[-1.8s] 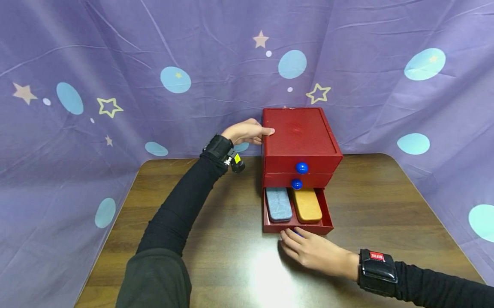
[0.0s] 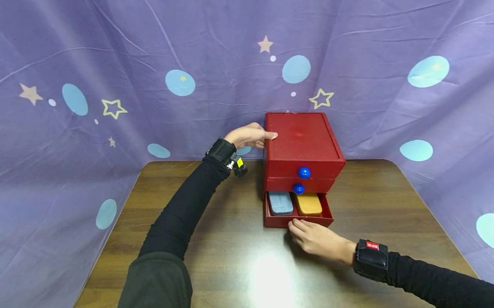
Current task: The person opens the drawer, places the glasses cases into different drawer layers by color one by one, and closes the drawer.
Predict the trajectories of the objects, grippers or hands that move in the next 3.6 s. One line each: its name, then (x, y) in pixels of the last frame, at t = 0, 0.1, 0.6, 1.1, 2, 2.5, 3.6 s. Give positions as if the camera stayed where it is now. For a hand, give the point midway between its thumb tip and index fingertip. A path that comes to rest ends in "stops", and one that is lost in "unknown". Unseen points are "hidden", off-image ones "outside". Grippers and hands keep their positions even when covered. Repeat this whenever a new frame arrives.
red plastic drawer with blue knob: (298, 216) (297, 214) (296, 204) (295, 200) stops
right hand: (299, 237) (301, 234) (297, 218) (295, 211) stops

